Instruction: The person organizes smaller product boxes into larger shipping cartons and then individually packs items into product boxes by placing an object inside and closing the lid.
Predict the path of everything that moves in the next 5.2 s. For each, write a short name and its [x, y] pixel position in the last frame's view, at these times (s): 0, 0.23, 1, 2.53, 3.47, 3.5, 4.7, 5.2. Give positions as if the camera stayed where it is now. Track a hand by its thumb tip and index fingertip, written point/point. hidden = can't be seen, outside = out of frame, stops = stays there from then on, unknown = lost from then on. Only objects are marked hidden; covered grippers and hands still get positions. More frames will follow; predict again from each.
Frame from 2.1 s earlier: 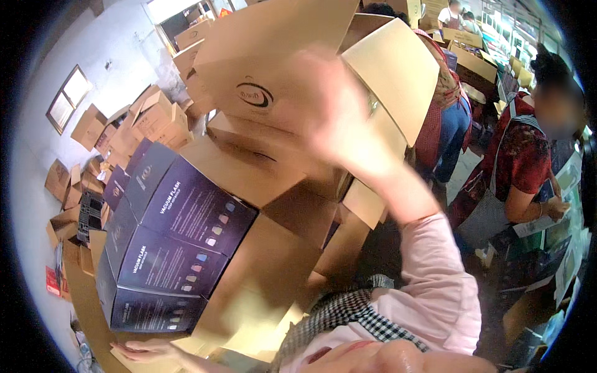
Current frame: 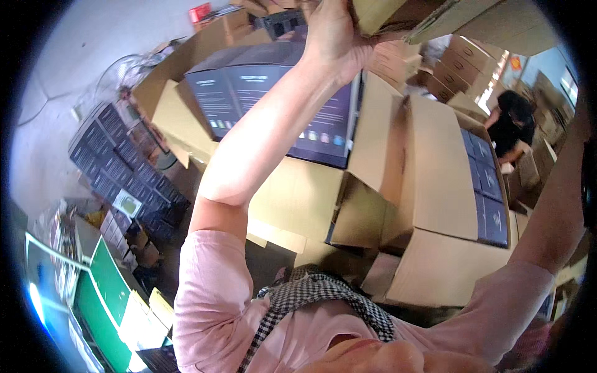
empty brown shipping carton: [448, 21] outside [185, 5] [164, 34] [202, 21] stops
brown carton filled with flask boxes: [462, 200] [462, 200] [462, 200] [462, 200] [463, 209] [471, 206] [453, 202] [444, 192]
left hand: outside outside [126, 73]/[137, 66] [141, 49]/[131, 41] [368, 206]/[364, 166] [374, 209]/[367, 161] [338, 199]/[336, 191] [347, 194]/[318, 184]

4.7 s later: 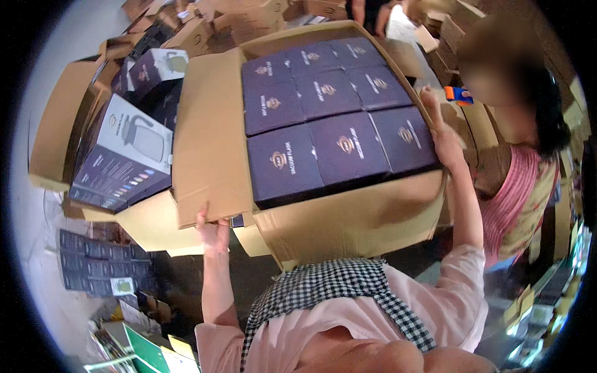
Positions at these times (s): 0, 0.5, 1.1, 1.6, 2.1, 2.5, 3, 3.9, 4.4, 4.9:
brown carton filled with flask boxes: [331, 135] [322, 126] [325, 137] [326, 136] [315, 121] stops
purple vacuum flask box: [131, 149] [131, 149] [131, 149] [131, 149] [131, 149] [131, 149] [131, 149] [131, 149] [131, 149] [144, 132]
purple vacuum flask box: [98, 177] [98, 177] [98, 177] [98, 177] [98, 177] [98, 177] [98, 177] [98, 177] [98, 177] [114, 155]
purple vacuum flask box: [82, 191] [82, 191] [82, 191] [82, 191] [82, 191] [82, 191] [82, 191] [82, 191] [82, 191] [93, 170]
left hand: [202, 209]/[204, 198] [201, 203]/[183, 205] [257, 213]/[269, 214] [280, 226]/[273, 206] [241, 117]/[226, 121] [242, 116]/[233, 131] [281, 56]/[266, 66] [283, 69]/[268, 69] [70, 214]/[77, 212] [81, 198]/[89, 187]
right hand: [430, 123]/[431, 125] [438, 129]/[440, 133] [432, 136]/[435, 134] [413, 188]/[427, 158] [350, 59]/[354, 60] [261, 74]/[265, 78] [314, 54]/[306, 51] [312, 63]/[313, 54] [184, 105]/[191, 103] [136, 111]/[152, 118]

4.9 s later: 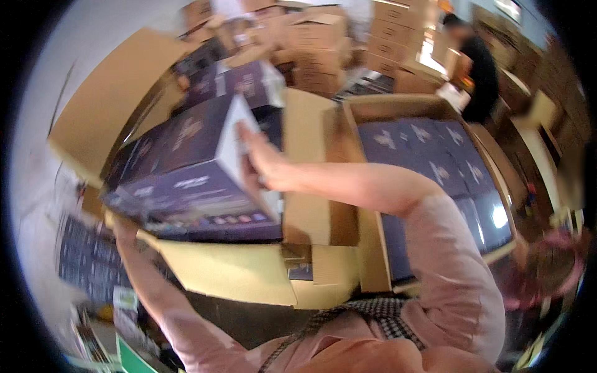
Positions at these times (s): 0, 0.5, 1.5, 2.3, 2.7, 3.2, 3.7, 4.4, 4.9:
purple vacuum flask box: [219, 159] [205, 169] [218, 141] [452, 68] [440, 77] [443, 84] [446, 75] [448, 83] [448, 83]
purple vacuum flask box: [163, 177] [142, 192] [118, 184] [413, 60] [405, 73] [410, 80] stops
purple vacuum flask box: [123, 186] [102, 211] [69, 219] [359, 54] [359, 69] [365, 79] [363, 70] [356, 78] [350, 75]
left hand: [96, 214]/[109, 202] [95, 225]/[96, 223] [73, 243]/[78, 230] [297, 70]/[299, 66] [311, 79]/[313, 80] [313, 69]/[323, 71] [307, 58]/[313, 65] [321, 63]/[328, 71] [325, 61]/[331, 78]
right hand: [226, 126]/[233, 141] [228, 127]/[233, 144] [270, 79]/[245, 95] [463, 63]/[442, 61] [453, 72]/[435, 72] [457, 82]/[438, 80] [456, 67]/[439, 67] [369, 117]/[384, 85] [360, 77]/[371, 58]

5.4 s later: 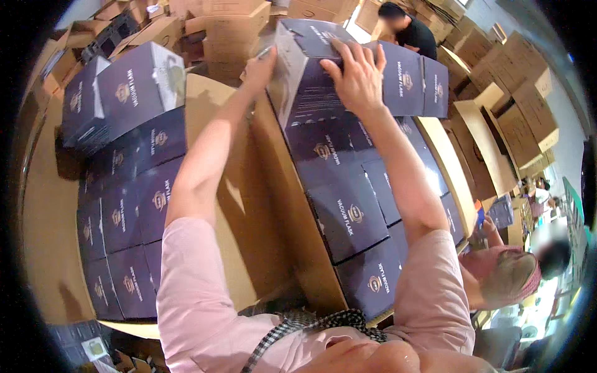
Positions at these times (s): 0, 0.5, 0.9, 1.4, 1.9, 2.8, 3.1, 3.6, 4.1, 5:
purple vacuum flask box: [403, 81] [403, 84] [396, 76] [389, 65] [389, 62] [395, 70] [395, 70] [391, 69] [386, 58] [362, 58]
purple vacuum flask box: [312, 70] [339, 77] [339, 77] [339, 77] [339, 77] [294, 63] [303, 69] [341, 80] stops
left hand: [272, 43]/[267, 55] [391, 64]/[368, 40] [383, 43]/[360, 42] [371, 24]/[355, 28] [367, 15]/[357, 23] [258, 27]/[273, 49] [263, 41]/[274, 53] [385, 53]/[363, 26] [369, 15]/[358, 25] [347, 9]/[336, 14]
right hand: [320, 61]/[335, 40] [385, 117]/[424, 100] [375, 106]/[409, 89] [386, 86]/[414, 68] [390, 83]/[417, 65] [316, 92]/[332, 59] [293, 65]/[308, 52] [381, 111]/[394, 99] [380, 71]/[405, 56] [368, 40]/[372, 32]

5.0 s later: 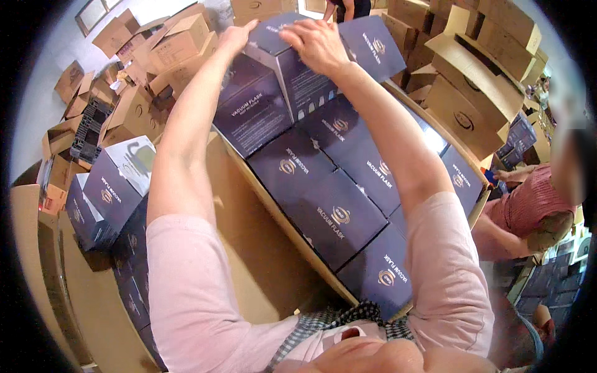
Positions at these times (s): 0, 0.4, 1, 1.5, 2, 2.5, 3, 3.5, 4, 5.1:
brown carton filled with flask boxes: [354, 177] [354, 177] [354, 177] [354, 177] [354, 177] [354, 177] [348, 183] [366, 190] [367, 195] [372, 180]
purple vacuum flask box: [375, 48] [375, 48] [375, 48] [371, 56] [369, 47] [368, 51] [335, 51] stops
purple vacuum flask box: [294, 65] [312, 72] [300, 70] stops
left hand: [271, 19]/[267, 27] [261, 44]/[249, 42] [264, 54]/[245, 35] [372, 35]/[345, 20] [354, 20]/[330, 13] [351, 18]/[329, 13] [209, 89]/[218, 98] [281, 182]/[281, 186] [277, 181]/[272, 184] [357, 321]/[347, 295]
right hand: [295, 43]/[298, 31] [301, 56]/[301, 41] [320, 81]/[328, 53] [414, 57]/[410, 69] [411, 39]/[414, 50] [402, 39]/[414, 47] [377, 248]/[388, 208] [392, 302]/[408, 285] [403, 291]/[415, 289] [414, 311]/[425, 311]

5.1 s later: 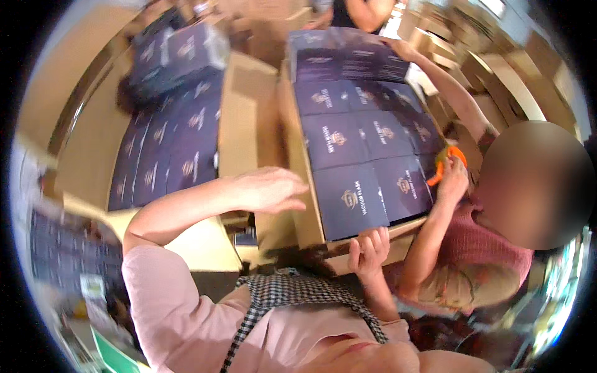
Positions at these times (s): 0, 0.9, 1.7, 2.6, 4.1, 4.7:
foldable purple and white product box: hidden outside outside hidden [88, 362] [100, 363]
left hand: [301, 209]/[303, 189] [198, 334]/[185, 331] outside [127, 372]/outside unknown
right hand: [349, 237]/[359, 245] [163, 317]/[167, 309] [136, 350]/[134, 350] unknown

